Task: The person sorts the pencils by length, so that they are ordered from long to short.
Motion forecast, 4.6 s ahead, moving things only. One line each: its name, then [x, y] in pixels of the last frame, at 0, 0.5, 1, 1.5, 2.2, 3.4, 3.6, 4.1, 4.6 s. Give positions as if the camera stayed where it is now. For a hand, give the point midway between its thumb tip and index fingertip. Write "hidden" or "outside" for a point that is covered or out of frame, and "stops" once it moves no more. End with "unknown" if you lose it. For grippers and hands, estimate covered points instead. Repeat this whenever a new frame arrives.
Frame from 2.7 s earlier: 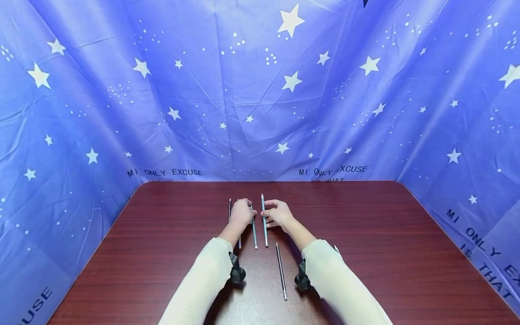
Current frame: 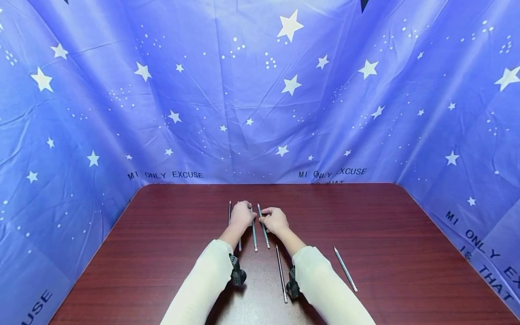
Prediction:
left hand: [257, 211] [258, 210] [262, 209] [271, 220] [283, 255] stops
right hand: [263, 217] [267, 213] [277, 213] [290, 221] [304, 251] [307, 261] [307, 262] [308, 263] [305, 258]

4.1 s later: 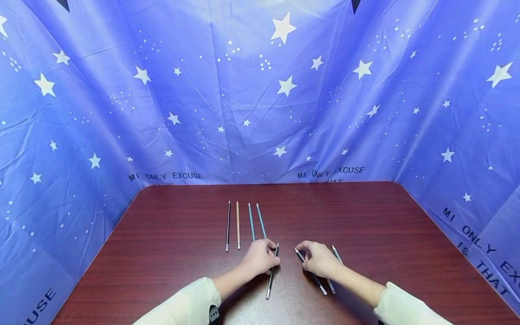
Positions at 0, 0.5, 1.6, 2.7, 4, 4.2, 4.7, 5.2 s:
black striped pencil: [272, 272] [272, 269] [277, 255] [277, 248] [274, 221] stops
dark blue pencil: [311, 272] [307, 265] [298, 253] [299, 248] stops
left hand: [281, 258] [280, 256] [278, 238] [278, 233] [275, 208] [275, 209] stops
right hand: [305, 260] [302, 255] [298, 239] [299, 235] stops

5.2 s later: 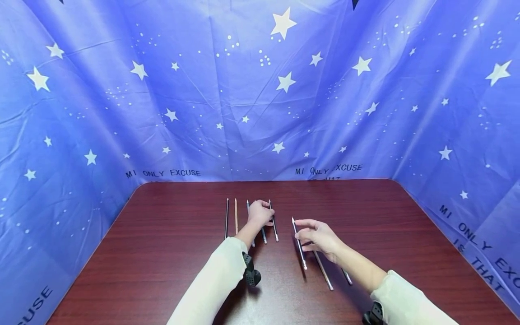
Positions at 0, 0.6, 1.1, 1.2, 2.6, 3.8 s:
dark blue pencil: [299, 243] [299, 239] [299, 231] [297, 230] [287, 220] [285, 220]
right hand: [300, 231] [300, 227] [299, 219] [298, 218] [289, 210] [285, 213]

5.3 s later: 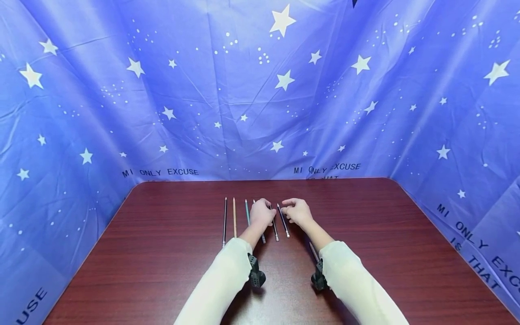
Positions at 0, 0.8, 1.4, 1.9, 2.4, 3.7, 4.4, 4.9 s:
yellow pencil: [314, 254] [314, 254] [314, 254] [314, 254] [325, 268] [312, 263] [306, 248] [304, 245]
teal pencil: hidden [339, 262] [339, 262] [339, 262] [340, 262] [342, 257] [329, 246] [322, 239]
left hand: [276, 209] [284, 213] [305, 237] [315, 252] [319, 252] [317, 250] [310, 232] [305, 228]
right hand: [286, 207] [304, 208] [319, 222] [331, 239] [334, 249] [334, 249] [325, 234] [322, 227]

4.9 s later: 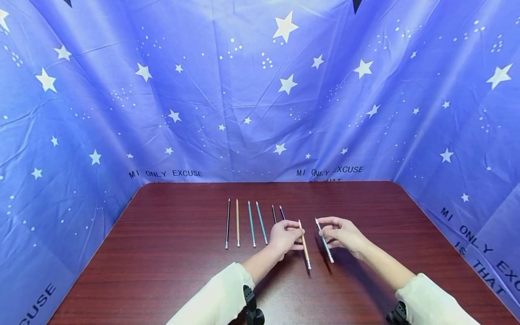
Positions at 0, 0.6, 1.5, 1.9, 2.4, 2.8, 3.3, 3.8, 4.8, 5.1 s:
yellow pencil: [305, 245] [306, 240] [303, 222] stops
teal pencil: [324, 240] [322, 239] [323, 237] [323, 237] [321, 237] [323, 236] [323, 235] [322, 234] [319, 229] [316, 226]
left hand: [307, 230] [307, 226] [306, 209] [302, 207] [302, 209] [301, 208] [302, 210] [302, 212] [303, 215] [303, 217]
right hand: [324, 229] [322, 228] [323, 225] [323, 226] [322, 226] [322, 226] [323, 225] [323, 223] [321, 218] [317, 216]

